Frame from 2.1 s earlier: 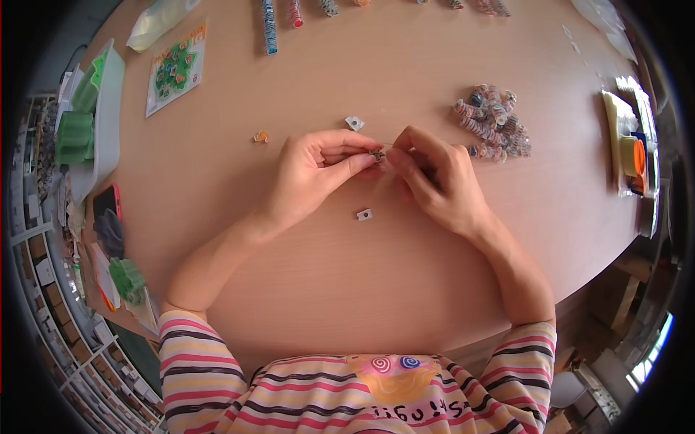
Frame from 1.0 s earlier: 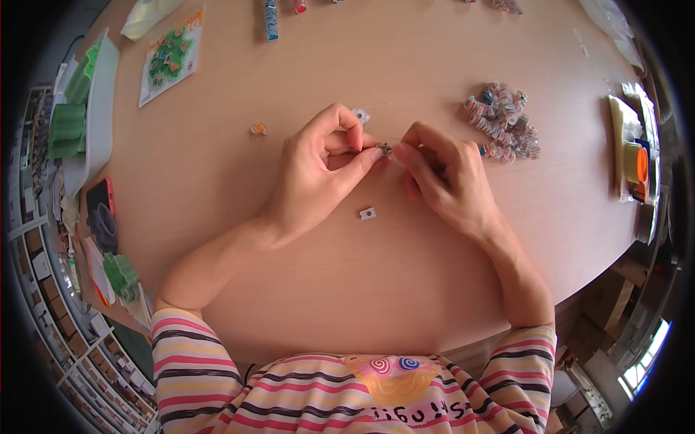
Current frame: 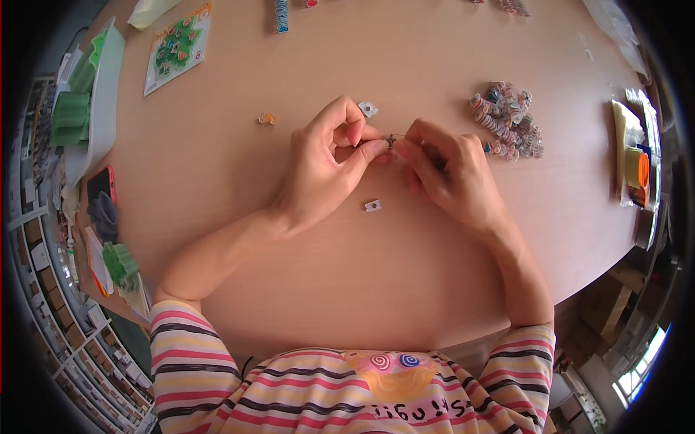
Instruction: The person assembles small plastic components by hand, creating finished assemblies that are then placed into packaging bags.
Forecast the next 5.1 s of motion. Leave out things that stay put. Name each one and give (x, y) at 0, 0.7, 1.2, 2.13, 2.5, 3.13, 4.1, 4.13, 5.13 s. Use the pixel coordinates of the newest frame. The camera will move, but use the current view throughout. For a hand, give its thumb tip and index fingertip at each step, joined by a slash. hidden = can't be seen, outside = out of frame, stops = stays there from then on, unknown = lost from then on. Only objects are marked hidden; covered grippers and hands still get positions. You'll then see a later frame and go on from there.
small dark patterned plastic piece: (391, 141) (390, 143) (393, 133) (398, 136) (400, 137) (394, 129) stops
small roll of clear adhesive dots: hidden hidden hidden (425, 128) (426, 138) (434, 125) (439, 117) (436, 118) (444, 115)
left hand: (378, 142)/(355, 140) (378, 141)/(351, 140) (375, 133)/(353, 134) (381, 134)/(395, 119) (392, 146)/(404, 131) (381, 139)/(398, 120) (385, 136)/(400, 120) (385, 136)/(399, 120) (379, 134)/(395, 124)
right hand: (406, 148)/(409, 158) (405, 153)/(407, 159) (404, 157)/(404, 155) (412, 137)/(410, 126) (415, 137)/(414, 136) (411, 133)/(410, 122) (419, 126)/(413, 117) (418, 127)/(412, 117) (432, 114)/(426, 95)

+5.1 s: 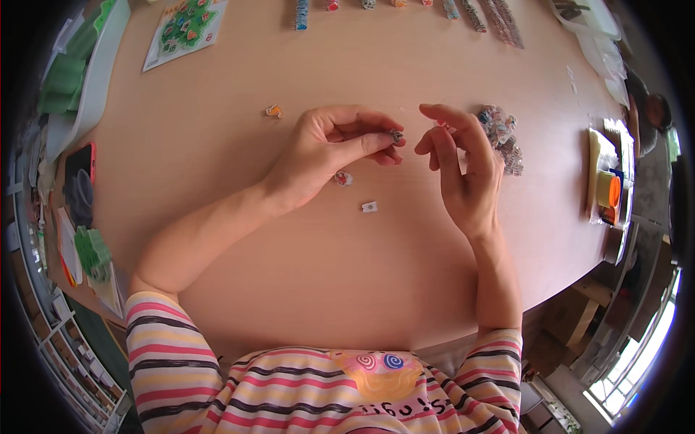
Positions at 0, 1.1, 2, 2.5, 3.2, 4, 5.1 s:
small dark patterned plastic piece: (396, 137) (388, 135) (387, 131) (390, 124) (400, 129) hidden (388, 119)
small roll of clear adhesive dots: (444, 129) (406, 139) (402, 137) (439, 128) hidden hidden hidden
left hand: (382, 140)/(396, 132) (381, 142)/(399, 135) (383, 136)/(403, 131) (388, 134)/(399, 128) (388, 141)/(406, 119) (394, 140)/(407, 132) (372, 124)/(391, 111)
right hand: (434, 127)/(430, 109) (404, 139)/(402, 146) (399, 138)/(400, 146) (423, 134)/(420, 124) (405, 139)/(410, 128) (407, 140)/(413, 148) (400, 133)/(408, 128)

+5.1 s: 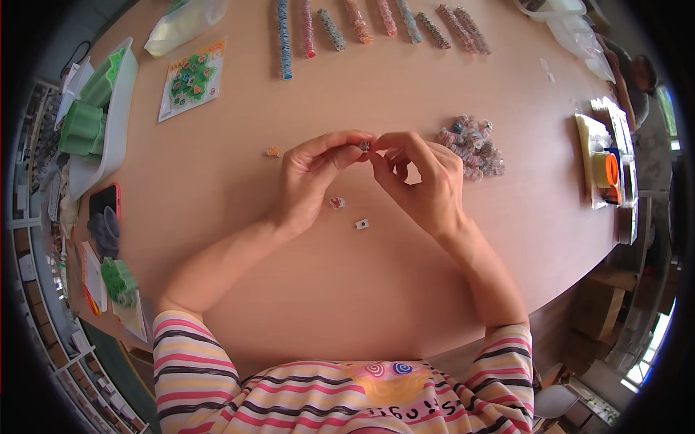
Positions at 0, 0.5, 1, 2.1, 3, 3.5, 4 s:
small dark patterned plastic piece: (365, 145) hidden hidden hidden hidden (359, 191) (359, 191)
small white and blue plastic piece: hidden hidden hidden (352, 146) (341, 145) (381, 142) hidden
small roll of clear adhesive dots: hidden hidden hidden hidden hidden (418, 139) (432, 138)
left hand: (352, 152)/(367, 138) (355, 158)/(363, 146) (353, 151)/(361, 135) (353, 154)/(358, 139) (340, 128)/(352, 137) (356, 131)/(341, 126) (380, 137)/(376, 124)
right hand: (378, 156)/(382, 150) (372, 161)/(381, 159) (372, 175)/(378, 170) (401, 173)/(412, 174) (378, 193)/(375, 183) (404, 146)/(401, 133) (428, 139)/(421, 135)

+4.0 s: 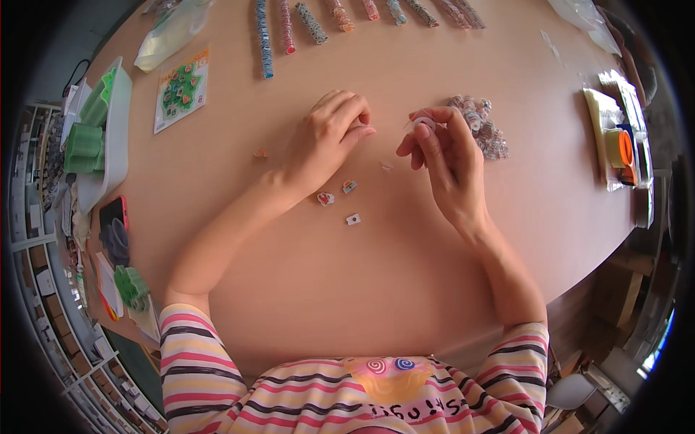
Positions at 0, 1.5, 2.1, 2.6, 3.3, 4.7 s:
small white and blue plastic piece: hidden (368, 137) (371, 133) (364, 132) (337, 104) hidden
small roll of clear adhesive dots: (424, 126) (386, 144) hidden hidden hidden (399, 153)
left hand: (371, 129)/(365, 115) (360, 138)/(377, 134) (366, 138)/(377, 132) (360, 140)/(373, 125) (328, 107)/(344, 100) (351, 172)/(346, 167)
right hand: (419, 127)/(413, 124) (382, 145)/(386, 153) (385, 150)/(381, 134) (368, 142)/(373, 136) (378, 153)/(378, 155) (393, 164)/(398, 154)

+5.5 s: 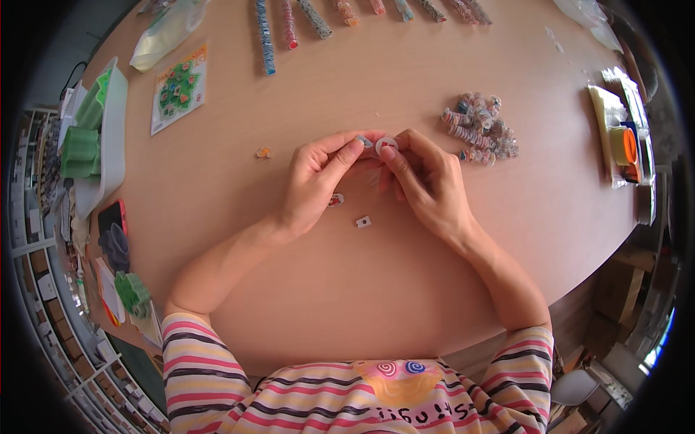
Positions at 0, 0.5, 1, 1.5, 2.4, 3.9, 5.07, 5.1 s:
small orange plastic piece: (263, 153) (263, 153) (263, 153) (263, 153) (263, 153) (263, 153) (372, 139) (370, 139)
small roll of clear adhesive dots: (387, 146) (391, 147) (397, 151) (409, 133) (398, 126) (408, 151) (392, 137) (391, 136)
left hand: (358, 140)/(382, 136) (367, 141)/(393, 139) (362, 138)/(388, 135) (372, 148)/(388, 134) (356, 138)/(374, 121) (271, 111)/(267, 97) (366, 143)/(380, 139) (365, 144)/(381, 139)
right hand: (385, 150)/(388, 162) (388, 150)/(392, 158) (388, 162)/(385, 159) (388, 149)/(384, 139) (379, 143)/(375, 126) (408, 158)/(395, 127) (392, 144)/(396, 139) (392, 144)/(395, 139)

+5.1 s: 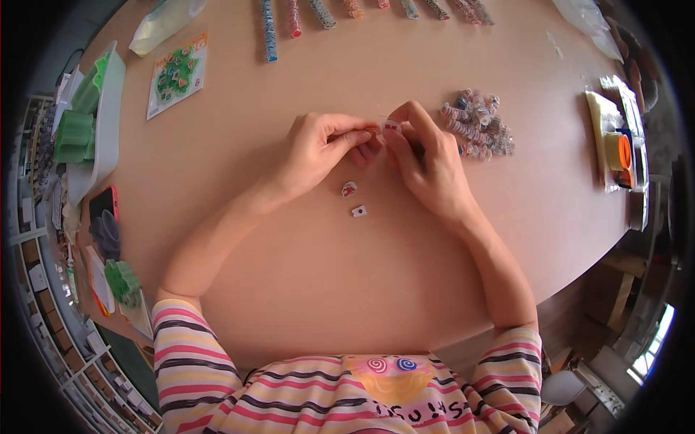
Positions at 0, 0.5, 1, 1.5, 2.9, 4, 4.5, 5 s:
small orange plastic piece: (371, 129) (373, 123) (383, 129) hidden (346, 90) hidden hidden hidden
small red and white plastic piece: (349, 189) (349, 189) (349, 189) (349, 189) (349, 189) (345, 184) (349, 173) (359, 167)
small roll of clear adhesive dots: (392, 128) (407, 119) hidden hidden hidden hidden hidden hidden
left hand: (365, 134)/(381, 130) (372, 128)/(381, 124) (379, 133)/(384, 125) (383, 140)/(398, 133) (343, 88)/(350, 80) (344, 191)/(357, 171) (352, 174)/(360, 164) (364, 175)/(375, 170)
right hand: (393, 135)/(396, 131) (402, 129)/(398, 104) (396, 142)/(392, 125) (387, 150)/(399, 140) (396, 155)/(393, 158) (397, 152)/(389, 139) (389, 185)/(372, 166) (380, 178)/(383, 173)

